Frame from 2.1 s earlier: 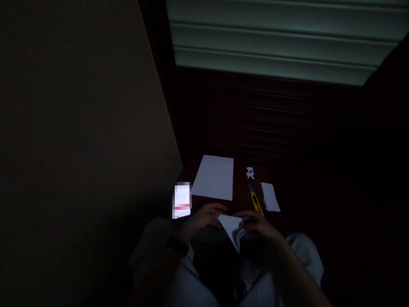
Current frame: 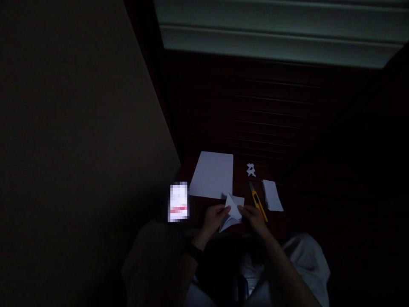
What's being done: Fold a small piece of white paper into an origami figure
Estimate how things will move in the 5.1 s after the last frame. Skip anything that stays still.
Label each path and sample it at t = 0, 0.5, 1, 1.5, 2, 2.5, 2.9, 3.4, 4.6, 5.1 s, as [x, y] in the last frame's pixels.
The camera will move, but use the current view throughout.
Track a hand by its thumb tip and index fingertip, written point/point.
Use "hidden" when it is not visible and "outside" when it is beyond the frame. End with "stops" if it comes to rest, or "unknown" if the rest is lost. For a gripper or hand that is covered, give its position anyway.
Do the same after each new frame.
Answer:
folded white origami paper: [233, 211] [233, 212] [232, 216] [227, 221] [229, 222] [229, 214] [228, 214] [229, 218] [233, 224] [234, 224]
left hand: [230, 208]/[232, 210] [230, 212]/[232, 207] [228, 215]/[228, 206] [223, 217]/[227, 215] [228, 217]/[230, 211] [224, 210]/[226, 204] [226, 211]/[229, 206] [226, 212]/[230, 211] [230, 217]/[232, 217] [231, 217]/[233, 218]
right hand: [241, 208]/[239, 214] [242, 208]/[237, 208] [241, 214]/[237, 208] [243, 216]/[240, 216] [239, 212]/[237, 210] [244, 207]/[242, 198] [240, 211]/[241, 198] [238, 209]/[238, 201] [238, 213]/[235, 212] [238, 213]/[237, 212]

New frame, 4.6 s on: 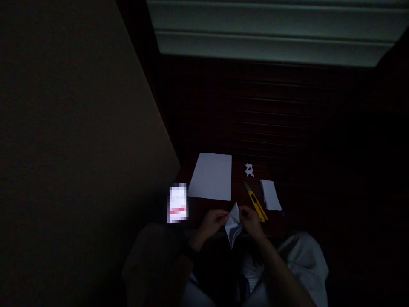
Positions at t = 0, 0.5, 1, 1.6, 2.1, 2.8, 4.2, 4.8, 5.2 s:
right hand: [237, 213]/[235, 212] [238, 213]/[236, 212] [236, 216]/[234, 210] [234, 218]/[234, 204] [234, 222]/[232, 211] [235, 214]/[234, 211] [236, 220]/[232, 211] stops

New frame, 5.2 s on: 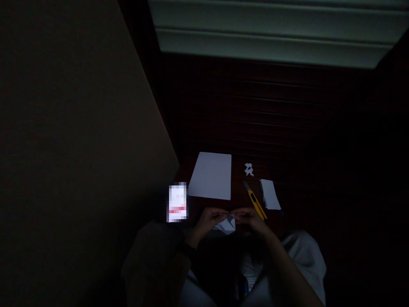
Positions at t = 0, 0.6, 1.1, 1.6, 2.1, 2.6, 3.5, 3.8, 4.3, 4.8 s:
right hand: [237, 218]/[232, 213] [237, 220]/[234, 215] [234, 219]/[234, 216] [232, 214]/[234, 215] [231, 218]/[234, 216] [231, 217]/[234, 215] [231, 219]/[234, 221] [231, 220]/[234, 222] [231, 222]/[235, 224] [231, 224]/[234, 226]

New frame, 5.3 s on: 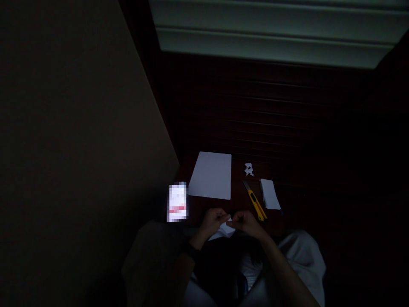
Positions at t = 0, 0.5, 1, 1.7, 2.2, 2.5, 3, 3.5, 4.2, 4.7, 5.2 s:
folded white origami paper: [225, 229] [226, 225] [228, 224] [229, 225] [227, 220] [227, 219] [227, 216] [226, 221] [225, 220] [225, 221] [223, 213]
left hand: [229, 216]/[228, 219] [228, 214]/[225, 219] [227, 214]/[226, 219] [230, 215]/[230, 219] [226, 210]/[223, 217] [225, 210]/[224, 215] [223, 207]/[221, 213] [227, 213]/[227, 215] [223, 209]/[224, 211] [222, 209]/[221, 209] [220, 206]/[220, 204]
right hand: [230, 224]/[234, 226] [231, 221]/[235, 225] [232, 217]/[234, 220] [234, 214]/[238, 219] [232, 215]/[236, 219] [233, 212]/[235, 219] [233, 215]/[232, 212] [231, 218]/[231, 213] [232, 219]/[231, 221] [232, 219]/[230, 218] [240, 207]/[233, 210]

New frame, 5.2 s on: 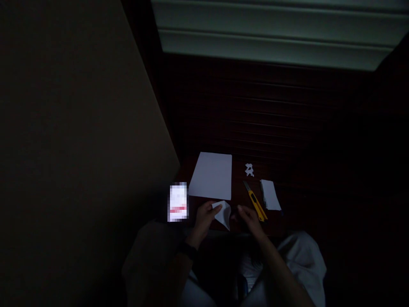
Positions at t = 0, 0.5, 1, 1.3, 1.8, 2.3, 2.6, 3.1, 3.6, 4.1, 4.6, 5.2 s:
left hand: [221, 206]/[220, 205] [218, 206]/[216, 205] [225, 212]/[225, 206] [225, 213]/[226, 207] [225, 213]/[225, 209] [227, 214]/[228, 212] [223, 210]/[223, 208] [225, 211]/[225, 210] [224, 208]/[222, 205] [226, 212]/[226, 211] [225, 212]/[224, 206] [224, 212]/[227, 208]
right hand: [241, 208]/[234, 211] [231, 218]/[235, 216] [239, 208]/[238, 208] [239, 208]/[237, 210] [236, 209]/[235, 211] [241, 206]/[239, 207] [241, 208]/[241, 206] [236, 213]/[237, 207] [238, 211]/[234, 209] [238, 210]/[233, 209] [235, 217]/[233, 213] [235, 215]/[233, 209]

